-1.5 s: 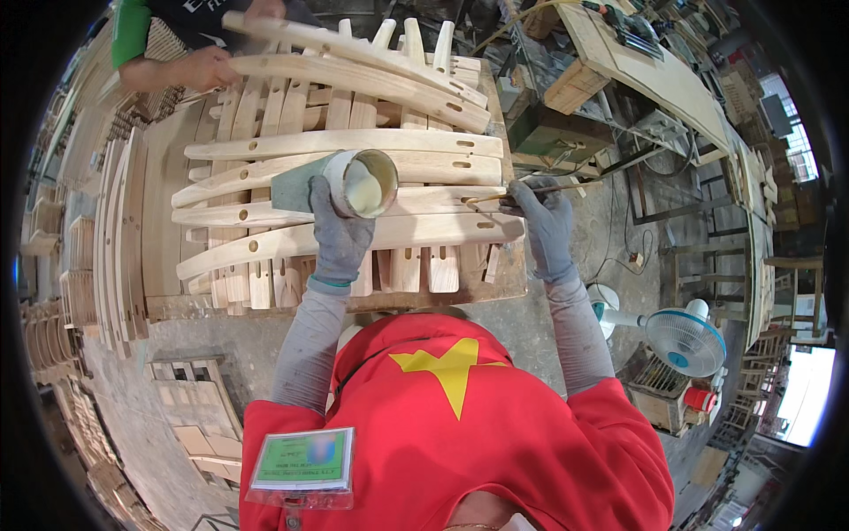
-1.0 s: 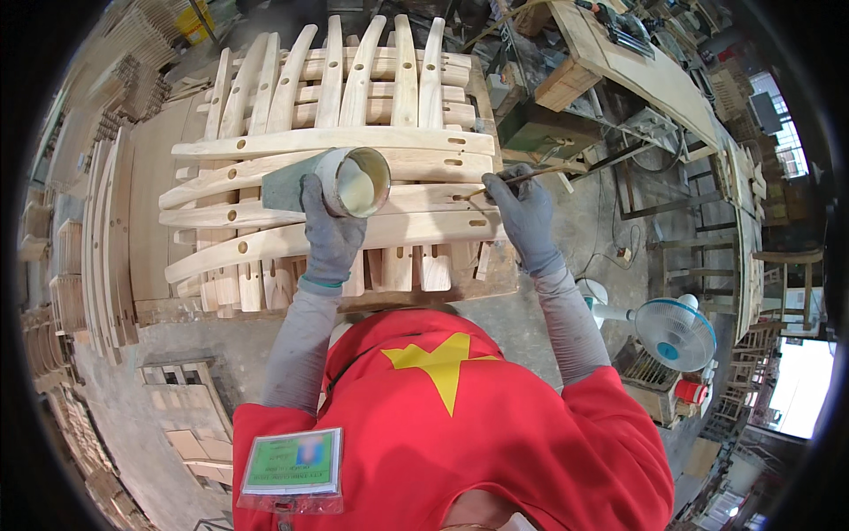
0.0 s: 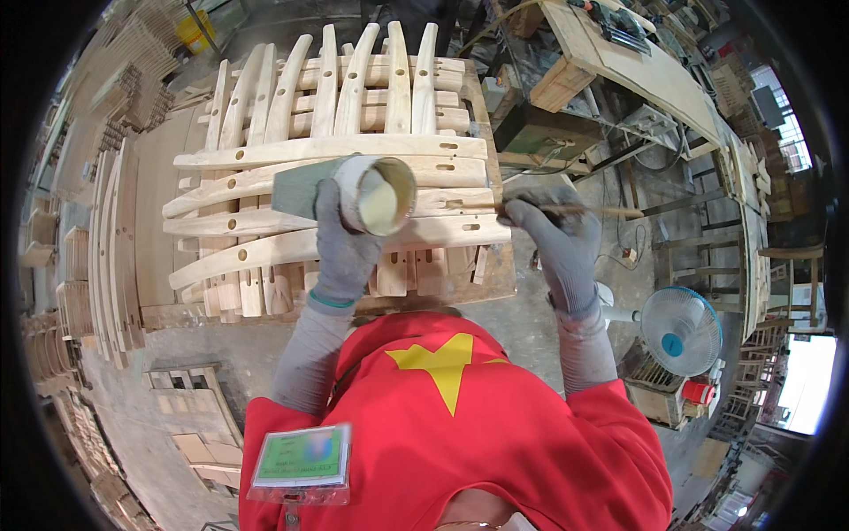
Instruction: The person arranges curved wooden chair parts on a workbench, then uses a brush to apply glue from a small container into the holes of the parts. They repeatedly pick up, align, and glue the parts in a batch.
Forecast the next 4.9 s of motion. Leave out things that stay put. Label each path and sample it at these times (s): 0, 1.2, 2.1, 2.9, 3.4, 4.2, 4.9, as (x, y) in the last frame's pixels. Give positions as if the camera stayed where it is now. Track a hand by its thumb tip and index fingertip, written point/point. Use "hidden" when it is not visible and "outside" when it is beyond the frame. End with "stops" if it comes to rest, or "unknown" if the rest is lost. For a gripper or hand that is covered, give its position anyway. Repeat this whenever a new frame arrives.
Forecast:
glue cup with grey-green flat handle: (358, 194) (360, 194) (355, 192) (349, 197) (244, 298) (243, 130) (179, 232)
thin wooden glue brush: (564, 208) (553, 227) (505, 232) (555, 235) (533, 243) (509, 126) (366, 124)
row of four curved wooden parts: (305, 219) (305, 219) (305, 219) (305, 219) (348, 202) (325, 111) (320, 60)
left hand: (321, 184)/(355, 162) (331, 194)/(350, 169) (324, 192)/(350, 169) (318, 203)/(338, 180) (213, 309)/(226, 283) (228, 136)/(249, 119) (194, 224)/(221, 189)
right hand: (513, 213)/(514, 198) (541, 225)/(539, 219) (479, 227)/(489, 226) (533, 238)/(535, 223) (502, 256)/(518, 231) (483, 133)/(495, 120) (356, 131)/(349, 118)

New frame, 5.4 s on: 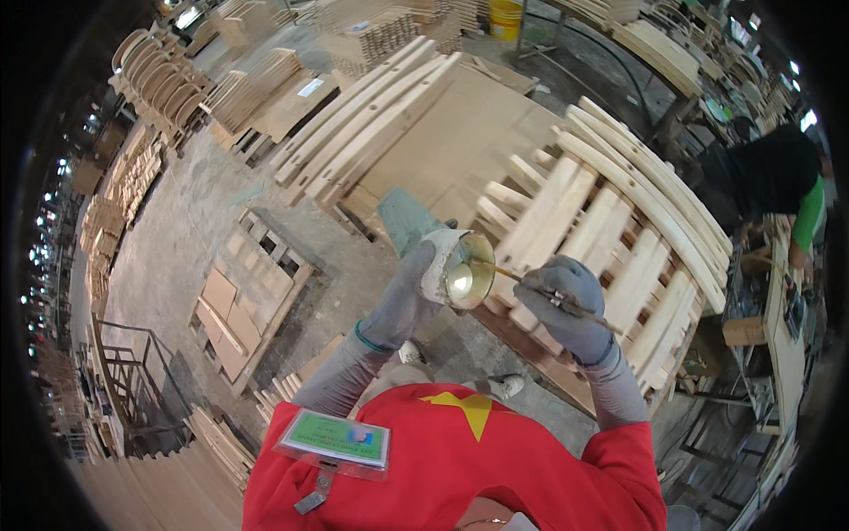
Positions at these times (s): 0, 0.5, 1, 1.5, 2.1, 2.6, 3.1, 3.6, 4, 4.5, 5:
glue cup with grey-green flat handle: (454, 265) (256, 132) (288, 87) (337, 99) (338, 104) (335, 101) (335, 101) (335, 104) (332, 108) (335, 94) (285, 90)
thin wooden glue brush: (554, 299) (488, 209) (375, 92) (351, 113) (333, 129) (331, 130) (332, 130) (331, 132) (322, 134) (324, 113) (325, 118)
left hand: (428, 239)/(462, 229) (259, 144)/(284, 131) (291, 85)/(296, 82) (358, 93)/(366, 90) (355, 101)/(364, 98) (330, 136)/(335, 121) (328, 129)/(334, 120) (365, 94)/(372, 87) (360, 95)/(368, 95) (359, 84)/(366, 84) (309, 85)/(319, 85)
right hand: (521, 297)/(531, 287) (460, 193)/(461, 174) (359, 114)/(363, 91) (294, 131)/(302, 124) (312, 145)/(318, 148) (311, 144)/(317, 148) (309, 151)/(315, 152) (308, 150)/(315, 151) (305, 149)/(308, 153) (303, 129)/(308, 131) (325, 117)/(331, 114)

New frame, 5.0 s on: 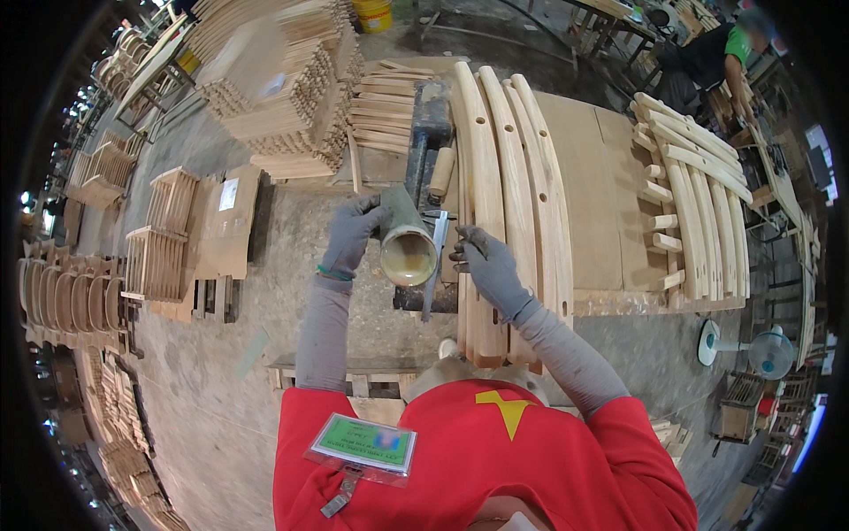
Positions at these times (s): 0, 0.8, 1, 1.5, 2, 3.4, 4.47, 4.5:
glue cup with grey-green flat handle: (406, 248) (405, 304) (449, 280) (592, 290) (584, 284) (419, 199) (435, 206) (435, 206)
thin wooden glue brush: (458, 246) (409, 215) hidden hidden hidden (480, 175) hidden hidden
metal caliper: (434, 263) (434, 263) (434, 263) (433, 250) (423, 247) (430, 109) stops
left hand: (386, 210)/(393, 201) (393, 244)/(402, 239) (419, 273)/(412, 261) (430, 293)/(413, 281) (407, 291)/(401, 283) (424, 163)/(433, 165) (387, 155)/(382, 140) (386, 152)/(383, 137)
right hand: (463, 246)/(455, 234) (418, 258)/(415, 247) (479, 232)/(472, 227) (625, 261)/(617, 253) (626, 260)/(622, 251) (470, 173)/(472, 167) (417, 310)/(419, 293) (424, 321)/(425, 302)

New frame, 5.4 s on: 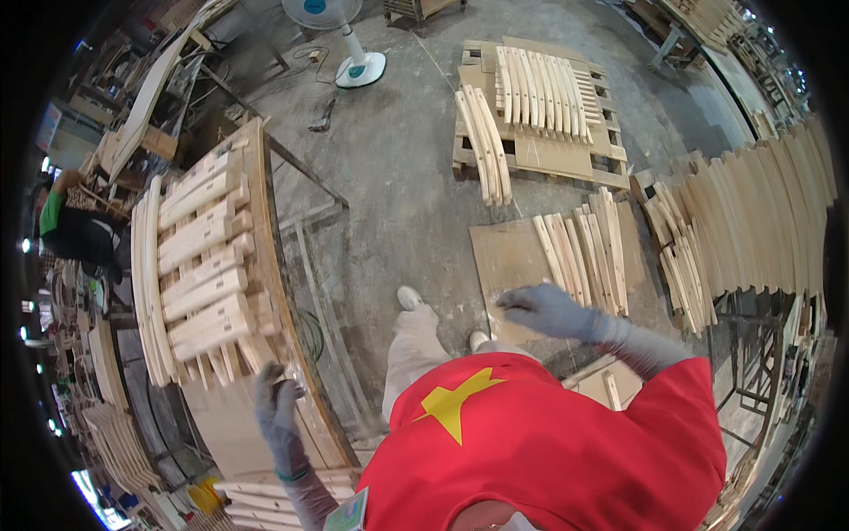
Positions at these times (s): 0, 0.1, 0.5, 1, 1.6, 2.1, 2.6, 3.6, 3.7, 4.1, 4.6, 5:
bundle of curved wooden parts: (486, 143) (486, 143) (486, 143) (486, 143) (486, 143) (479, 144) (475, 148) (502, 150) (500, 151) (541, 116) (461, 267) (364, 384)
left hand: (288, 386)/(274, 363) (315, 336)/(307, 316) (359, 174)/(363, 169) (433, 106)/(438, 109) (483, 108)/(486, 110) (489, 137)/(488, 139) (493, 146)/(488, 148) (506, 112)/(503, 119) (512, 107)/(506, 116) (533, 107)/(523, 124) (480, 242)/(463, 253) (424, 406)/(410, 391)
right hand: (507, 316)/(502, 307) (469, 305)/(466, 297) (449, 225)/(445, 233) (476, 124)/(466, 123) (479, 132)/(468, 129) (465, 154)/(460, 151) (464, 163)/(462, 162) (479, 141)/(476, 140) (474, 134)/(473, 134) (486, 151)/(496, 153) (434, 245)/(454, 249) (380, 346)/(402, 362)

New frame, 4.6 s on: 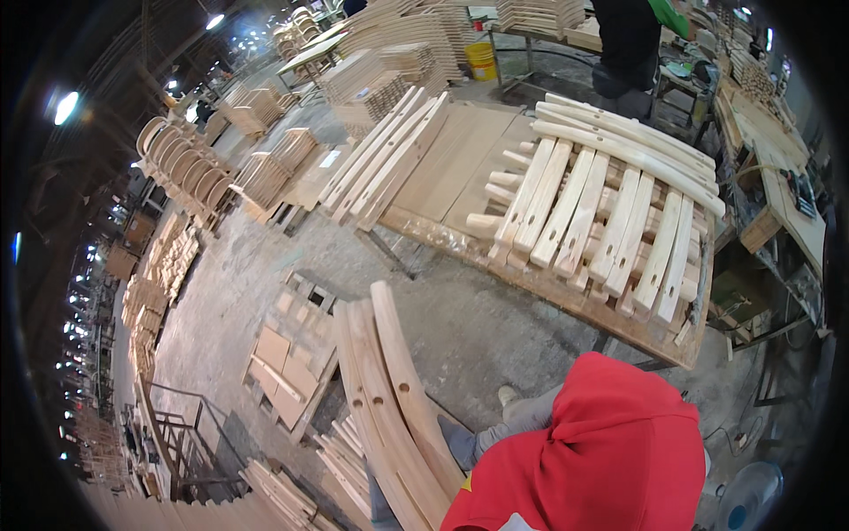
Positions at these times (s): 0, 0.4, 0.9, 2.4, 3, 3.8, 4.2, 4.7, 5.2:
bundle of curved wooden parts: (387, 405) (391, 289) (433, 180) (435, 158) stops
pair of curved wooden parts: hidden hidden hidden hidden (393, 161) (450, 176) (481, 179) (611, 194) (589, 182)
left hand: (376, 427)/(393, 414) (342, 308)/(364, 307) (400, 183)/(418, 191) (343, 228)/(354, 229) (349, 209)/(362, 213) (419, 253)/(430, 259) (418, 235)/(439, 236) (399, 238)/(412, 242) (353, 216)/(366, 218)
right hand: (433, 409)/(422, 415) (414, 316)/(396, 318) (456, 190)/(437, 188) (441, 223)/(449, 228) (418, 193)/(452, 174) (427, 177)/(459, 153) (458, 180)/(489, 149) (616, 209)/(612, 166) (566, 191)/(566, 153)

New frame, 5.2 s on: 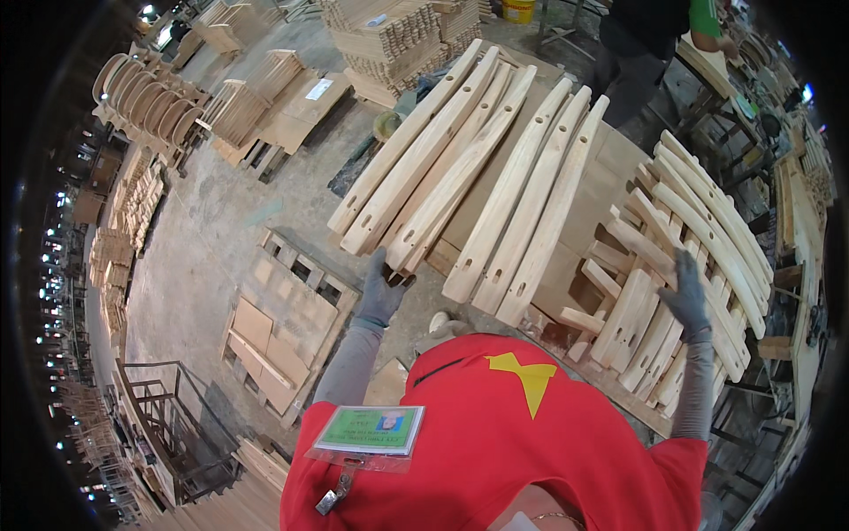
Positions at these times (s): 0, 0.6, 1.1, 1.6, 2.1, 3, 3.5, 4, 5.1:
bundle of curved wooden parts: (531, 199) (538, 201) (531, 190) (527, 187) (559, 194) stops
pair of curved wooden parts: (679, 272) (691, 287) stops
pair of curved wooden parts: (464, 170) (493, 186) (492, 178) (492, 177) (518, 176) (563, 283) (656, 329) (662, 331) (662, 322)
left hand: (381, 252)/(397, 249) (465, 258)/(458, 248) (513, 190)/(495, 174) (479, 294)/(468, 224) (463, 274)/(452, 240) (457, 177)/(511, 199) (579, 235)/(604, 261) (424, 257)/(422, 246) (424, 292)/(440, 289)
right hand: (665, 295)/(681, 249) (534, 246)/(568, 220) (524, 230)/(571, 219) (515, 219)/(556, 203) (494, 181)/(523, 157) (549, 343)/(596, 278) (682, 390)/(699, 344) (647, 348)/(660, 311) (481, 166)/(526, 157)

